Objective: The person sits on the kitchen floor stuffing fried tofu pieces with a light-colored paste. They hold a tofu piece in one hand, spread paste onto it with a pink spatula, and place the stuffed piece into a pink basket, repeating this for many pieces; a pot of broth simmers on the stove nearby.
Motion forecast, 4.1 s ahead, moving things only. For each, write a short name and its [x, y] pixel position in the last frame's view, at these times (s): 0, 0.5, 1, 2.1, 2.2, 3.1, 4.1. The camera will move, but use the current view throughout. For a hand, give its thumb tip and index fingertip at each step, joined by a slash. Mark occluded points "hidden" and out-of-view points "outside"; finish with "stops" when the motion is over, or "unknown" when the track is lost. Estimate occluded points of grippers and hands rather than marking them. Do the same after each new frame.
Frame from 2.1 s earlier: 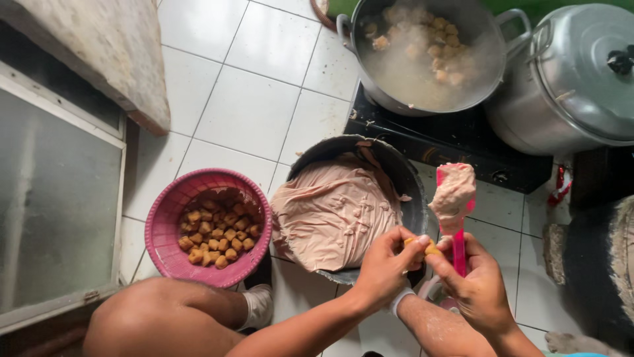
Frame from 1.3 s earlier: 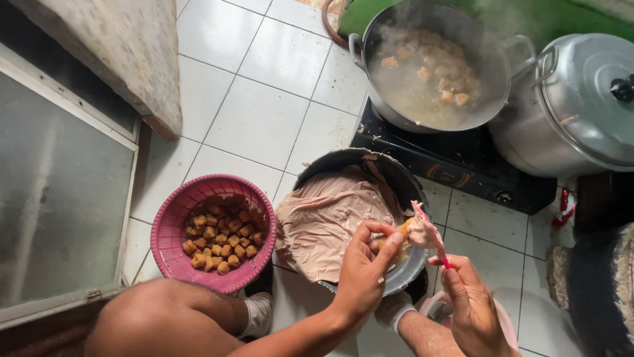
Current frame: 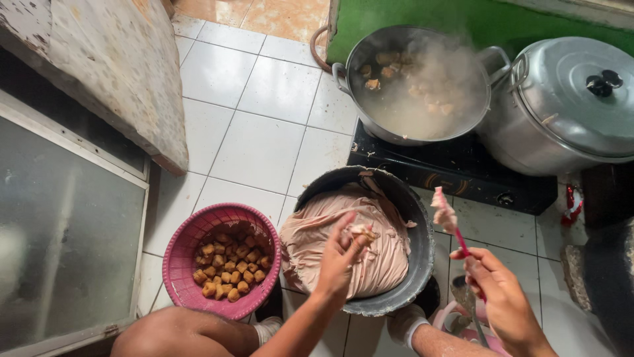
pink spatula: [456, 230] [473, 238] [493, 245] [466, 255] [465, 254] [494, 275] [445, 259]
fried tofu piece: [363, 233] [401, 83] hidden hidden hidden hidden hidden
left hand: [364, 239]/[353, 213] [408, 149]/[380, 123] [262, 237]/[253, 224] [235, 223]/[222, 215] [246, 236]/[224, 215] [246, 256]/[234, 251] [419, 295]/[416, 270]
right hand: [467, 261]/[451, 257] [485, 266]/[468, 260] [507, 246]/[480, 244] [471, 274]/[463, 262] [472, 277]/[466, 263] [495, 289]/[485, 286] [425, 293]/[425, 284]

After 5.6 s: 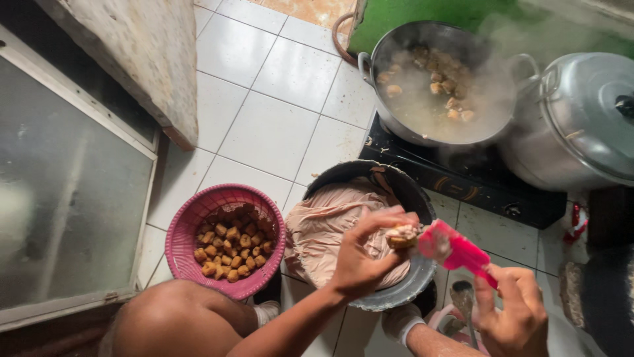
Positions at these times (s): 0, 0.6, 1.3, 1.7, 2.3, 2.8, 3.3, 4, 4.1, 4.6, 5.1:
pink spatula: [468, 255] [422, 269] [485, 248] [489, 266] [454, 256] [404, 232] [401, 223] [464, 242] [468, 246] [461, 251] [437, 249]
fried tofu piece: [401, 238] [397, 248] [487, 113] hidden hidden hidden hidden hidden hidden hidden hidden
fried tofu piece: hidden hidden hidden hidden hidden hidden hidden [433, 272] [434, 274] [429, 273] [405, 229]
left hand: [411, 252]/[409, 224] [396, 259]/[394, 237] [447, 155]/[439, 145] [293, 171]/[300, 163] [264, 246]/[248, 247] [263, 254]/[248, 252] [256, 248]/[252, 254] [431, 269]/[430, 261] [438, 277]/[438, 267] [425, 267]/[427, 272] [411, 246]/[406, 231]
right hand: [479, 280]/[489, 271] [440, 285]/[434, 278] [493, 272]/[473, 269] [504, 281]/[477, 283] [459, 273]/[451, 267] [400, 226]/[400, 227] [403, 216]/[390, 216] [448, 273]/[453, 266] [450, 280]/[454, 271] [447, 280]/[451, 280] [462, 269]/[450, 264]

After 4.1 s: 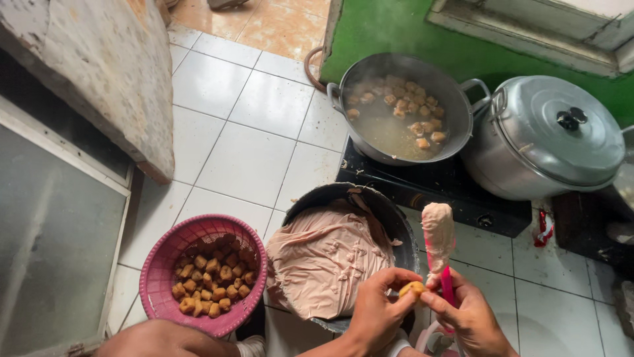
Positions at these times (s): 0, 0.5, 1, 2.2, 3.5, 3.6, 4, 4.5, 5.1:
pink spatula: [442, 260] [436, 266] [414, 265] [400, 276] hidden hidden [479, 272] [439, 283] [457, 277]
fried tofu piece: [412, 291] [408, 290] [379, 249] [360, 258] hidden hidden hidden hidden hidden
fried tofu piece: hidden hidden hidden hidden hidden hidden hidden [334, 232] [420, 302]
left hand: [416, 293]/[415, 284] [403, 284]/[405, 290] [386, 264]/[380, 251] [363, 271]/[355, 247] [252, 279]/[235, 276] [250, 279]/[228, 274] [238, 285]/[230, 284] [329, 229]/[327, 218] [407, 293]/[414, 293]
right hand: [428, 295]/[431, 286] [425, 296]/[429, 295] [438, 284]/[427, 280] [422, 296]/[410, 298] unknown

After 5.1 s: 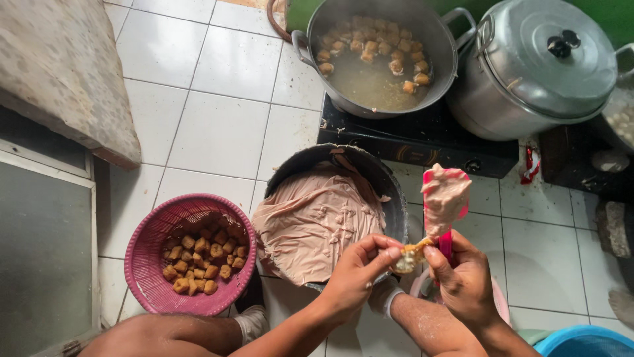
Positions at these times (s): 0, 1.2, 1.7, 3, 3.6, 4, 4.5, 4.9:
pink spatula: [444, 226] [413, 225] [414, 219] [446, 229] [389, 214] [370, 202] [372, 186] [413, 212]
fried tofu piece: [408, 256] [373, 233] [337, 212] hidden hidden hidden hidden hidden
left hand: [395, 249]/[402, 247] [370, 246]/[366, 205] [345, 223]/[338, 202] [272, 141]/[281, 130] [252, 244]/[229, 242] [249, 252]/[235, 260] [234, 226]/[226, 222] [389, 244]/[384, 221]
right hand: [425, 250]/[423, 251] [424, 242]/[425, 233] [428, 237]/[421, 237] [454, 239]/[437, 243] [396, 220]/[397, 219] [367, 195]/[366, 196] [376, 193]/[371, 199] [395, 243]/[404, 237]

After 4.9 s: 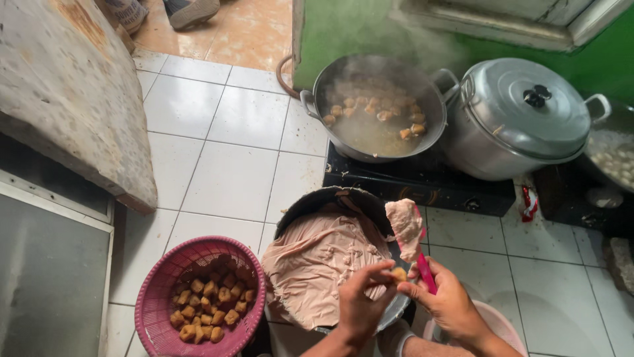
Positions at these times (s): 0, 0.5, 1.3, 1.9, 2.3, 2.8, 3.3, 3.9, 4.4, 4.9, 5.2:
pink spatula: [416, 252] [425, 262] [409, 262] [416, 260] [406, 273] [408, 263] [440, 247] [415, 237] [378, 236] [350, 224] [347, 220]
fried tofu piece: [398, 275] [408, 289] [376, 260] [367, 254] [345, 241] [344, 240] [352, 174] hidden hidden hidden hidden
left hand: [395, 284]/[388, 260] [392, 291]/[398, 265] [366, 257]/[376, 244] [373, 273]/[371, 247] [340, 250]/[338, 232] [348, 254]/[343, 240] [352, 187]/[346, 178] [238, 270]/[222, 262] [257, 294]/[237, 293] [255, 293]/[239, 304] [235, 281]/[227, 291]
right hand: [401, 283]/[409, 277] [420, 288]/[415, 275] [426, 280]/[418, 277] [431, 281]/[440, 271] [424, 288]/[429, 275] [425, 279]/[408, 288] [456, 264]/[432, 273] [423, 253]/[418, 258] [379, 237]/[382, 237] [353, 220]/[346, 219] [352, 221]/[346, 227]

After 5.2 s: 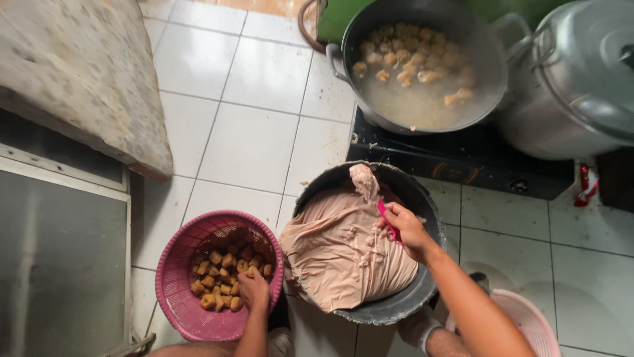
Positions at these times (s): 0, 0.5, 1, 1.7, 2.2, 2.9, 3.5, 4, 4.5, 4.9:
pink spatula: [376, 201] [456, 251] [464, 259] [465, 274] [464, 264] [464, 274] [461, 261] [471, 260] [480, 261] [482, 261]
fried tofu piece: hidden [399, 258] [429, 292] [404, 253] [410, 266] [406, 267] [373, 238] [342, 248] hidden hidden
left hand: [253, 256]/[245, 264] [402, 253]/[401, 253] [419, 281]/[422, 291] [395, 258]/[400, 254] [403, 273]/[409, 242] [410, 286]/[407, 257] [374, 254]/[371, 232] [352, 237]/[353, 239] [383, 155]/[355, 128] [265, 262]/[237, 262]
right hand: [382, 203]/[374, 209] [440, 283]/[446, 272] [448, 299]/[450, 285] [481, 284]/[460, 290] [482, 289]/[484, 271] [484, 299]/[498, 283] [478, 272]/[456, 280] [488, 268]/[461, 275] [498, 268]/[465, 275] [496, 273]/[465, 274]

